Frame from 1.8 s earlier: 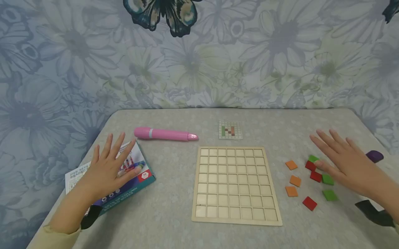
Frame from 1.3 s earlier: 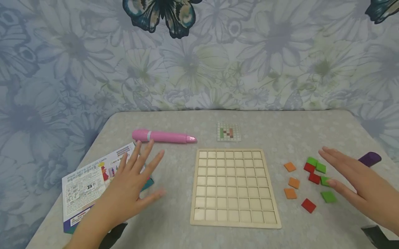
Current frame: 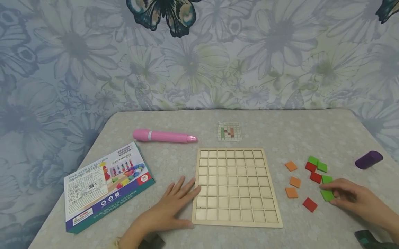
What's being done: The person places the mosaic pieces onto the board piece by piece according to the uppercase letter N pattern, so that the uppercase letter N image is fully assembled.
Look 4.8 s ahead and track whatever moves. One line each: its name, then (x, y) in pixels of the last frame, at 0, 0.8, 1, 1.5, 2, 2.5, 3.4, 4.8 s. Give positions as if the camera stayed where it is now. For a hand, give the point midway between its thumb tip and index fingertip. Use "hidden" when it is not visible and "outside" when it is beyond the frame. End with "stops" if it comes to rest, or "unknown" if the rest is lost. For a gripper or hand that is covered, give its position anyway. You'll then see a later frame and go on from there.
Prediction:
green square tile: (327, 196) (294, 175) (267, 176) (219, 199) (216, 201) stops
green square tile: (327, 180) (327, 180) (327, 180) (327, 180) (327, 180) (327, 180) (327, 180) (312, 162)
right hand: (319, 194) (288, 178) (260, 178) (212, 199) (209, 202) (209, 202) (317, 172) (307, 163)

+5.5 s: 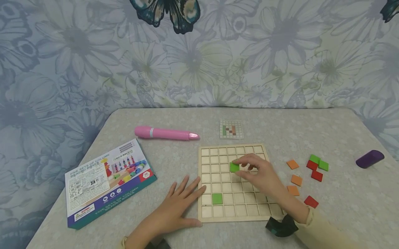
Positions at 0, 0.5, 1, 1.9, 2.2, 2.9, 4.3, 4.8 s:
green square tile: (234, 167) (218, 186) stops
green square tile: (324, 165) (324, 165) (324, 165) (324, 165) (323, 164) (322, 164) (305, 148) (239, 159)
right hand: (230, 168) (212, 186) (211, 185) (317, 156) (316, 162) (315, 164) (299, 149) (233, 160)

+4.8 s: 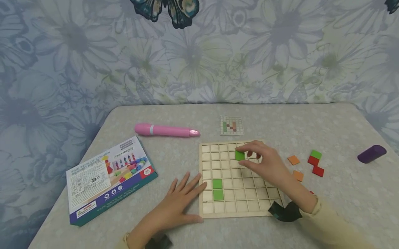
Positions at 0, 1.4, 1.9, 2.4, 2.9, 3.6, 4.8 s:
green square tile: (239, 156) (217, 174) stops
green square tile: (316, 154) (316, 154) (316, 154) (315, 153) (316, 155) (246, 144) (216, 164)
right hand: (234, 156) (243, 159) (312, 147) (309, 153) (312, 151) (244, 140) (215, 155)

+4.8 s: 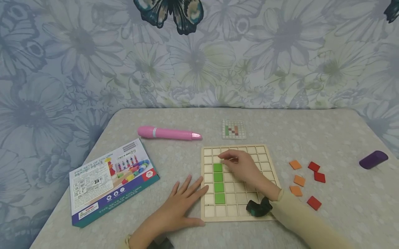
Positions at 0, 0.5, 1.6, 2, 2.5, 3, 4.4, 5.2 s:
red square tile: (314, 203) (314, 203) (312, 199) (286, 182) (255, 195) (253, 197) stops
red square tile: (320, 177) (320, 177) (320, 177) (320, 177) (320, 177) (320, 177) (319, 177) (270, 163)
right hand: (216, 159) (291, 163) (305, 198) (280, 184) (247, 196) (246, 198) (311, 175) (264, 164)

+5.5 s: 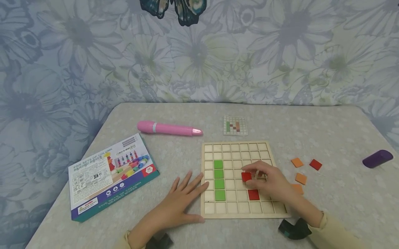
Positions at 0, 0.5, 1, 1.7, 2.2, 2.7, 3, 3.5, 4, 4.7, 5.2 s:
red square tile: (246, 177) (240, 183) stops
red square tile: (315, 165) (315, 165) (315, 165) (316, 164) (313, 160) (259, 157) (232, 168) (228, 173) stops
right hand: (239, 176) (233, 181) (256, 168) (309, 163) (307, 159) (253, 157) (226, 168) (223, 171) (259, 168) (288, 189) (290, 184)

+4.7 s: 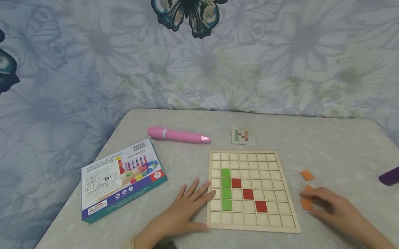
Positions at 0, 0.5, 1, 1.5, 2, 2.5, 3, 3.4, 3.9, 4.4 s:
orange square tile: (307, 204) (308, 201) (268, 189) (261, 194) stops
orange square tile: (309, 188) (309, 188) (309, 188) (309, 188) (309, 188) (309, 188) (309, 190) (296, 183) (260, 181) (257, 183)
right hand: (298, 203) (300, 198) (260, 188) (252, 191) (253, 192) (295, 176) (300, 189) (288, 184) (253, 180) (250, 181)

